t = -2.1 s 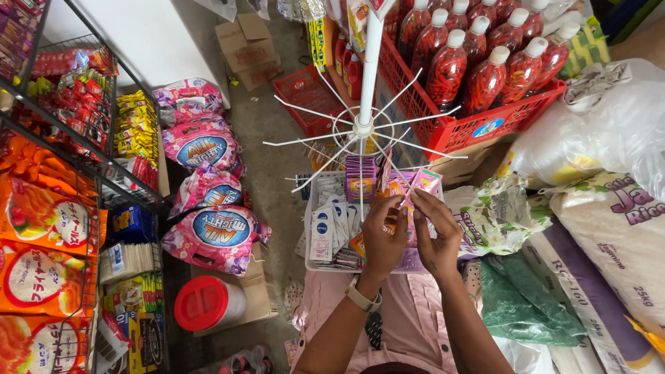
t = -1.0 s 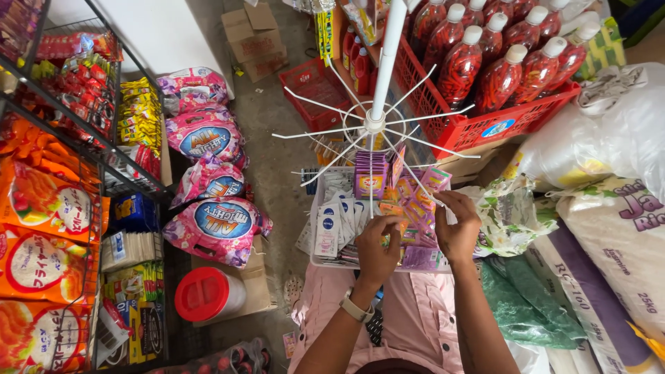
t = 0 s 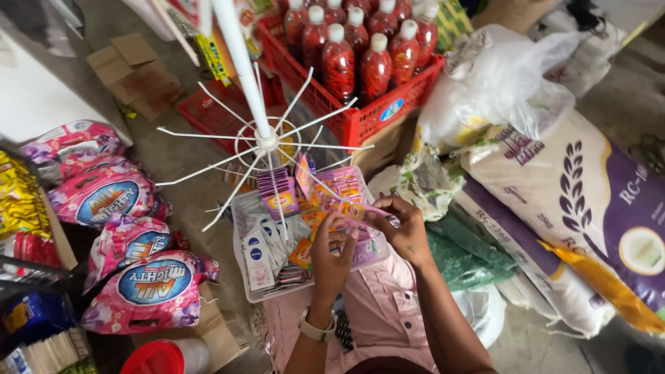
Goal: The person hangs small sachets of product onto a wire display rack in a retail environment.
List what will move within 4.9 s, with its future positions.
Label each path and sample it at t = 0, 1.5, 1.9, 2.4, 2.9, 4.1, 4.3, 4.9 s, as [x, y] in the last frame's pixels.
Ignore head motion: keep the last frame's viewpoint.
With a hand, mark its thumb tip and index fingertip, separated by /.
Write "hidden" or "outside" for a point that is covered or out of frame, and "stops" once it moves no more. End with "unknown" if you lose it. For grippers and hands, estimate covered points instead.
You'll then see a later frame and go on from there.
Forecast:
pink and orange sachet: [351, 211] [354, 209] [338, 194] [316, 180] [315, 179] [315, 179] [315, 179] hidden
pink and orange sachet: hidden hidden hidden hidden [343, 218] [351, 221] [351, 218] [316, 216]
left hand: [356, 232]/[339, 213] [351, 215]/[344, 216] [331, 201]/[328, 199] [322, 213]/[314, 199] [325, 241]/[323, 232] [359, 229]/[353, 227] [358, 226]/[353, 223] [328, 224]/[319, 209]
right hand: [370, 217]/[372, 211] [359, 207]/[356, 209] [352, 209]/[350, 193] [328, 195]/[317, 172] [359, 221]/[345, 206] [369, 214]/[376, 200] [368, 216]/[371, 208] [321, 231]/[319, 199]

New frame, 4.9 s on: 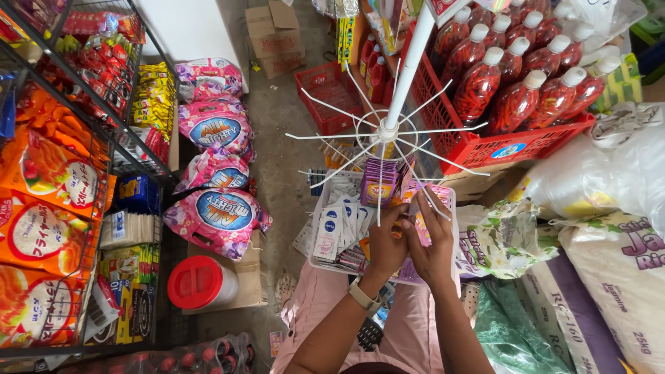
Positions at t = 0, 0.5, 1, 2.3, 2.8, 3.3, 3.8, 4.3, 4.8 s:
pink and orange sachet: [415, 207] [409, 184] [405, 175] [408, 172] [408, 172] [408, 172] hidden hidden hidden
purple OFF sachet: hidden hidden [411, 268] [389, 232] [386, 208] [381, 190] stops
purple OFF sachet: hidden hidden hidden hidden hidden [395, 262] [398, 263] [403, 255] [377, 244]
left hand: [411, 221]/[408, 204] [397, 218]/[396, 199] [383, 228]/[383, 220] [379, 231]/[375, 232] [377, 202]/[374, 199] [371, 207]/[363, 192] [387, 244]/[384, 232] [383, 250]/[386, 234] [377, 251]/[364, 230]
right hand: [405, 223]/[420, 193] [401, 204]/[408, 181] [400, 194]/[422, 171] [380, 252]/[406, 230] [379, 248]/[402, 210] [400, 237]/[403, 214] [413, 265]/[408, 251] [420, 262]/[421, 252] [389, 277]/[388, 256]

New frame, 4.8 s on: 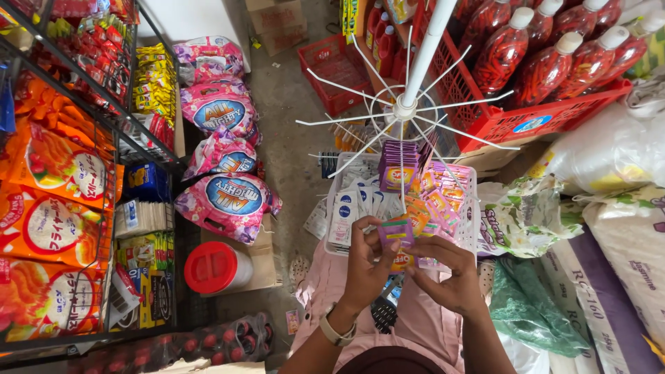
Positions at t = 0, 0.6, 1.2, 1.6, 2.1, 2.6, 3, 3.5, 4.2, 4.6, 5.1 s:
purple OFF sachet: [397, 236] [390, 228] [399, 225] [402, 224] [401, 191] [397, 180] stops
purple OFF sachet: hidden hidden hidden hidden hidden [411, 250] [412, 247] [408, 229] [397, 223] stops
left hand: [396, 243]/[381, 221] [380, 238]/[365, 225] [393, 236]/[380, 227] [393, 234]/[389, 231] [393, 209]/[393, 193] [393, 227]/[388, 204] [407, 246]/[406, 226] [401, 236]/[402, 223] [391, 219]/[385, 210] [402, 218]/[399, 208] [400, 217]/[397, 208]
right hand: [411, 270]/[409, 249] [402, 241]/[405, 240] [413, 230]/[413, 229] [416, 229]/[418, 230] [404, 229]/[415, 199] [416, 232]/[415, 215] [417, 249]/[415, 241] [422, 237]/[424, 224] [414, 237]/[421, 217] [408, 245]/[410, 236] [402, 245]/[403, 236]

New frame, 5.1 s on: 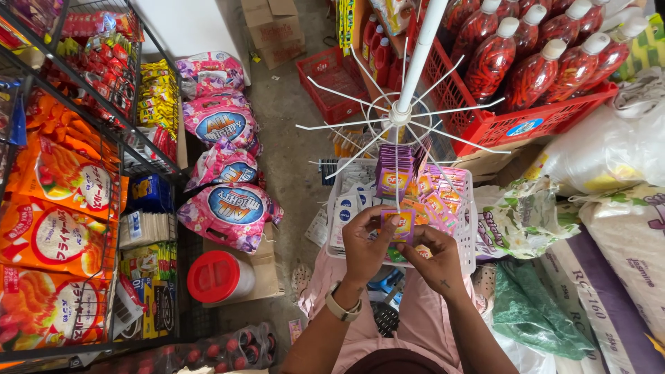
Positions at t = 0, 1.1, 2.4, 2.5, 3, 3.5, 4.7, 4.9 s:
purple OFF sachet: [398, 223] [389, 182] [369, 172] stops
pink and orange sachet: hidden hidden [435, 213] [431, 208] [409, 163] stops
left hand: [398, 219]/[395, 210] [372, 185]/[369, 178] [432, 216]/[426, 216] [429, 210]/[422, 211] [404, 181]/[403, 176] [398, 178]/[396, 173] [416, 227]/[414, 221] [413, 231]/[409, 224]
right hand: [401, 248]/[401, 239] [436, 215]/[432, 208] [450, 218]/[448, 211] [446, 216]/[445, 204] [433, 217]/[441, 199] [446, 214]/[443, 199] [442, 227]/[446, 214] [431, 226]/[440, 210]

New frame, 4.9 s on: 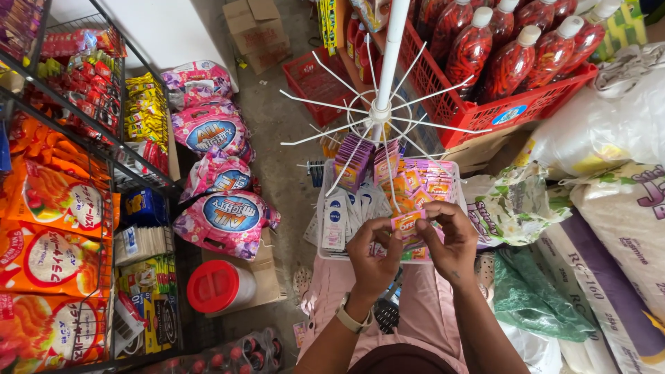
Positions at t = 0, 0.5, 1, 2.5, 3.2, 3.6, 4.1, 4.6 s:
pink and orange sachet: [408, 221] [398, 206] [392, 172] [387, 171] [387, 171] hidden hidden hidden
pink and orange sachet: hidden hidden hidden [418, 223] [399, 219] [391, 184] [390, 176] [388, 175]
left hand: [400, 232]/[396, 225] [396, 218]/[394, 202] [393, 197]/[384, 172] [405, 235]/[397, 221] [388, 227]/[390, 215] [391, 205]/[387, 184] [386, 206]/[375, 184] [398, 234]/[400, 226]
right hand: [418, 225]/[426, 208] [408, 211]/[406, 200] [399, 218]/[403, 188] [427, 223]/[427, 217] [405, 223]/[411, 218] [399, 217]/[398, 190] [393, 206]/[396, 177] [422, 233]/[416, 220]

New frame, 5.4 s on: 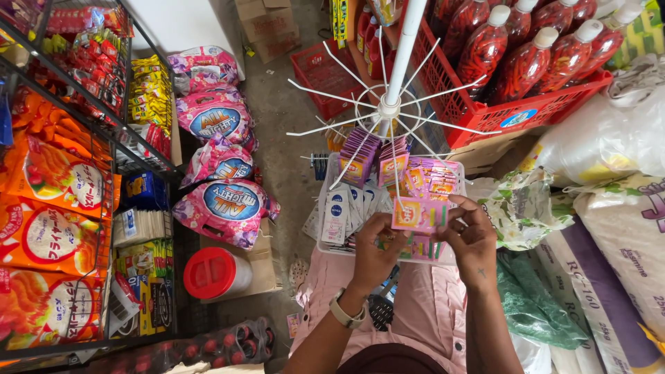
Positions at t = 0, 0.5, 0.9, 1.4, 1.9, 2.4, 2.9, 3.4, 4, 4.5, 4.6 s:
pink and orange sachet: [419, 215] [413, 230] [403, 219] [396, 207] [392, 178] [392, 172] stops
pink and orange sachet: hidden hidden hidden hidden hidden hidden [417, 234] [420, 230] [411, 223] [404, 214] [402, 214]
left hand: [410, 233]/[404, 227] [401, 240]/[404, 229] [396, 226]/[391, 221] [390, 215]/[386, 211] [386, 187]/[383, 183] [386, 208]/[382, 209] [410, 245]/[407, 226] [407, 241]/[401, 235] [406, 226]/[404, 221] [394, 214]/[390, 205] [393, 216]/[391, 207]
right hand: [441, 231]/[451, 199] [418, 240]/[414, 236] [411, 235]/[407, 235] [408, 229]/[403, 226] [400, 209]/[409, 174] [429, 212]/[429, 197] [423, 226]/[411, 212] [427, 213]/[427, 210] [423, 225]/[425, 220] [420, 214]/[420, 210] [418, 214]/[417, 209]

